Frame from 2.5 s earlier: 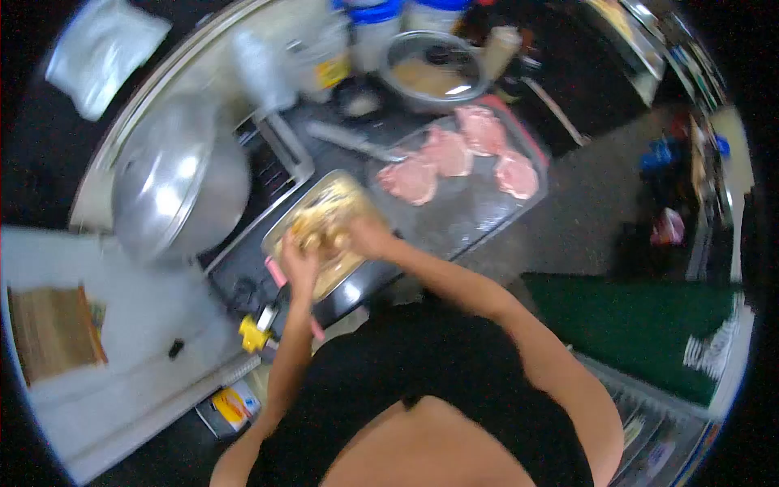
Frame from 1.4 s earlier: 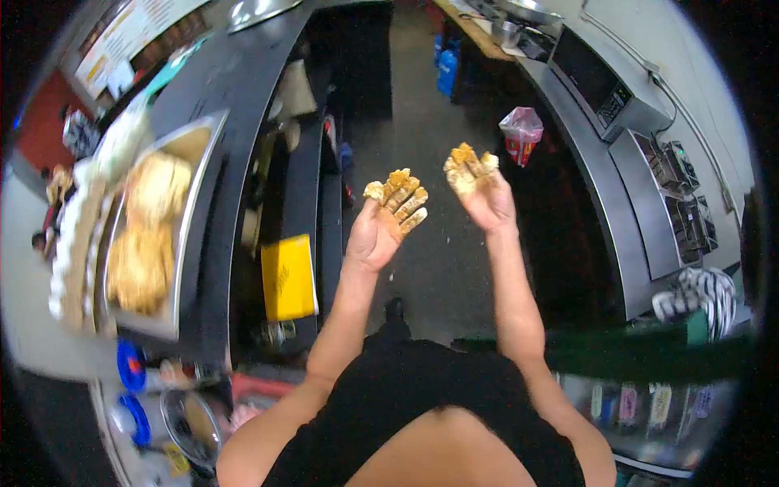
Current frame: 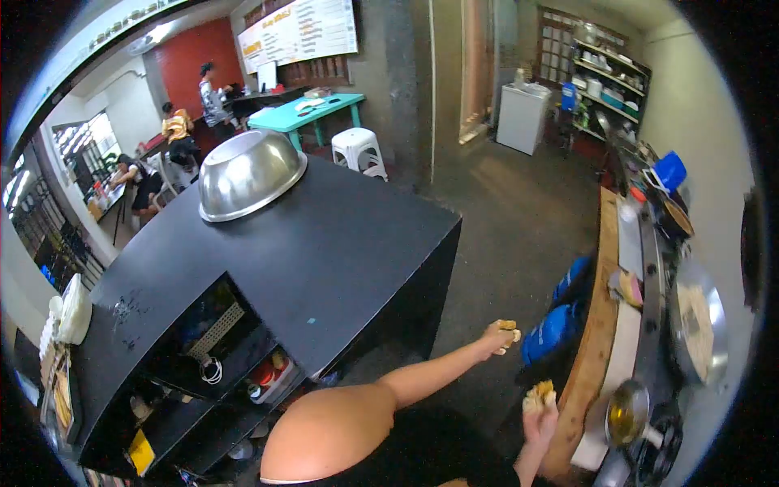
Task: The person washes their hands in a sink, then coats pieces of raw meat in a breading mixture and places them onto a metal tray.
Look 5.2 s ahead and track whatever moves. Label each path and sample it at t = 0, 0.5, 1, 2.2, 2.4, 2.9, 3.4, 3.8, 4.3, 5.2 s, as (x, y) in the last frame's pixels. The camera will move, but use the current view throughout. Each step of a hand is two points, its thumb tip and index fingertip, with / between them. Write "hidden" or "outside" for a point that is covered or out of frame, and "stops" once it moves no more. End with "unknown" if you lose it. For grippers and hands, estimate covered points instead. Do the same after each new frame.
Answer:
left hand: (517, 336)/(515, 326) (516, 248)/(515, 249) (449, 268)/(448, 268) (499, 166)/(497, 168) (495, 156)/(493, 157) (549, 129)/(550, 130) (599, 136)/(600, 138) (620, 136)/(621, 138) (638, 157)/(638, 162) (631, 170)/(631, 170)
right hand: (553, 395)/(547, 382) (603, 278)/(598, 273) (561, 184)/(555, 183) (567, 133)/(564, 133) (565, 124)/(562, 124) (591, 129)/(590, 129) (630, 148)/(628, 147) (646, 160)/(643, 161) (653, 168)/(651, 167) (630, 170)/(632, 172)

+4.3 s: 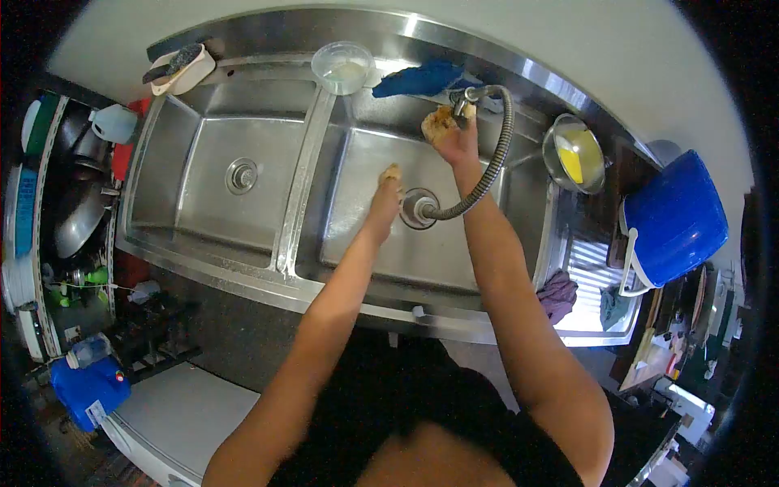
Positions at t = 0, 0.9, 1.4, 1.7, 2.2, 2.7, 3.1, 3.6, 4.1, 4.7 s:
left hand: (390, 175)/(395, 172) (399, 203)/(398, 204) (410, 194)/(412, 195) (413, 192)/(419, 195) (394, 184)/(398, 189) (397, 187)/(409, 191) (402, 192)/(409, 193) (400, 203)/(396, 191) (401, 191)/(403, 195) (365, 186)/(392, 180)
right hand: (472, 109)/(441, 109) (407, 214)/(414, 204) (396, 200)/(400, 193) (404, 202)/(409, 195) (407, 199)/(410, 192) (402, 205)/(406, 196) (402, 205)/(405, 196) (394, 195)/(397, 189) (396, 214)/(398, 203) (393, 191)/(392, 186)

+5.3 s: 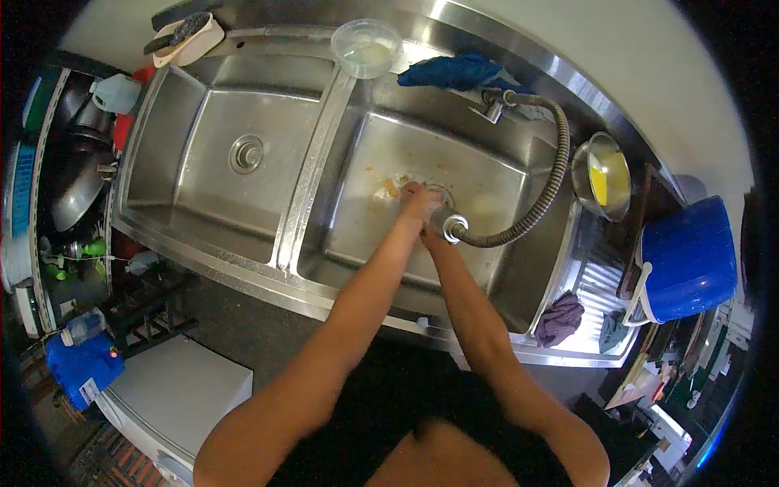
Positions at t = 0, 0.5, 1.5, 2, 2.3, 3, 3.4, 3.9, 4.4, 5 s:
left hand: (434, 185)/(433, 187) (434, 179)/(444, 180) (422, 210)/(421, 206) (412, 193)/(413, 180) (433, 204)/(439, 203) (417, 171)/(441, 178) (427, 190)/(432, 195) (422, 186)/(437, 193) (418, 182)/(432, 190) (423, 198)/(432, 201)
right hand: (416, 209)/(416, 199) (428, 205)/(428, 194) (425, 201)/(428, 194) (431, 216)/(426, 209) (443, 209)/(440, 206) (408, 201)/(414, 190) (429, 210)/(426, 212) (409, 206)/(417, 196) (406, 228)/(417, 196) (415, 256)/(416, 223)

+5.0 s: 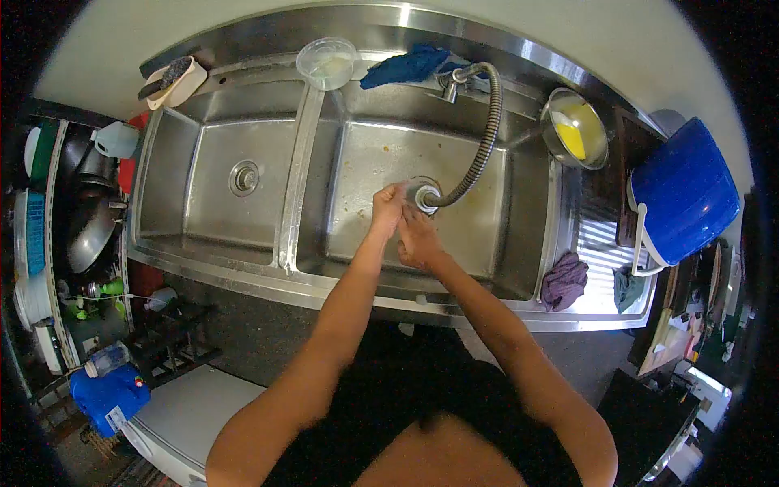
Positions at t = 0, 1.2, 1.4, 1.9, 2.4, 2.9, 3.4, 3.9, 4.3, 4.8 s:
left hand: (402, 184)/(411, 186) (411, 183)/(418, 182) (418, 180)/(423, 180) (389, 226)/(388, 211) (368, 230)/(369, 219) (353, 216)/(349, 229) (429, 254)/(413, 217) (550, 348)/(543, 345) (552, 352)/(552, 338) (680, 434)/(683, 435)
right hand: (405, 240)/(400, 208) (418, 166)/(420, 165) (444, 113)/(448, 104) (456, 94)/(459, 96) (437, 96)/(447, 98) (467, 159)/(473, 159) (549, 368)/(569, 354) (439, 457)/(438, 459) (519, 449)/(513, 454) (628, 476)/(629, 480)

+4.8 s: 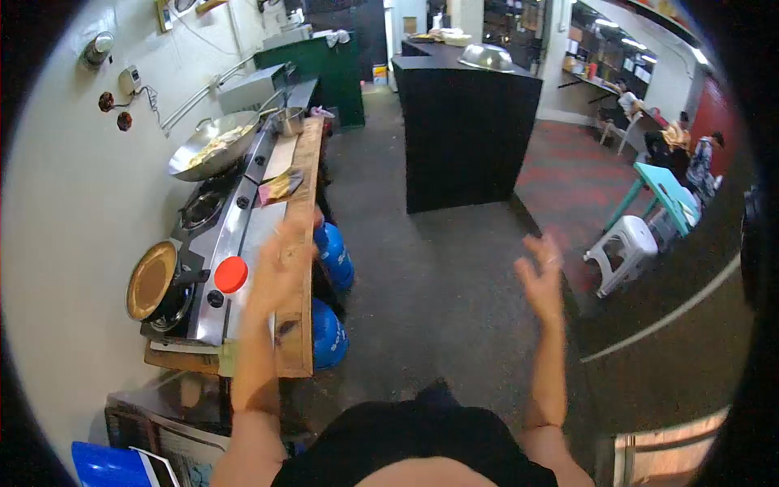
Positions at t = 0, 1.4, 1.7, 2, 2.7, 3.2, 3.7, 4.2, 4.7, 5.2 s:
left hand: (308, 252)/(309, 222) (340, 57)/(343, 50) (341, 35)/(344, 30) (337, 34)/(340, 30) (342, 30)/(344, 26) (358, 63)/(357, 65) (377, 70)/(377, 71) (369, 74)/(369, 76) (361, 74)/(361, 76) (371, 61)/(372, 62)
right hand: (516, 268)/(529, 243) (356, 23)/(357, 20) (358, 18)/(358, 15) (357, 17)/(357, 14) (374, 42)/(375, 43) (381, 59)/(381, 60) (385, 53)/(386, 54) (401, 52)/(401, 52) (406, 56)/(406, 56) (407, 55)/(407, 55)

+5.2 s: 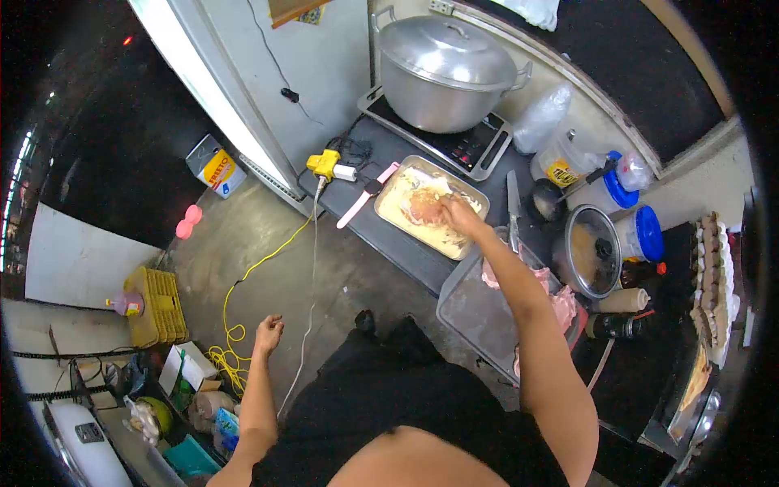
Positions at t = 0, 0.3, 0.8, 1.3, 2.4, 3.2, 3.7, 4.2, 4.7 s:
left hand: (282, 325)/(281, 318) (303, 322)/(301, 314) (309, 282)/(306, 273) (403, 189)/(405, 182) (431, 195)/(440, 190) (400, 216)/(404, 214) (433, 172)/(433, 171) (411, 206)/(421, 203) (408, 217)/(428, 208)
right hand: (442, 213)/(439, 209) (444, 230)/(437, 217) (435, 194)/(433, 191) (443, 191)/(438, 186) (447, 207)/(451, 200) (424, 228)/(426, 222) (454, 187)/(459, 184) (435, 221)/(439, 214) (426, 223)/(428, 215)

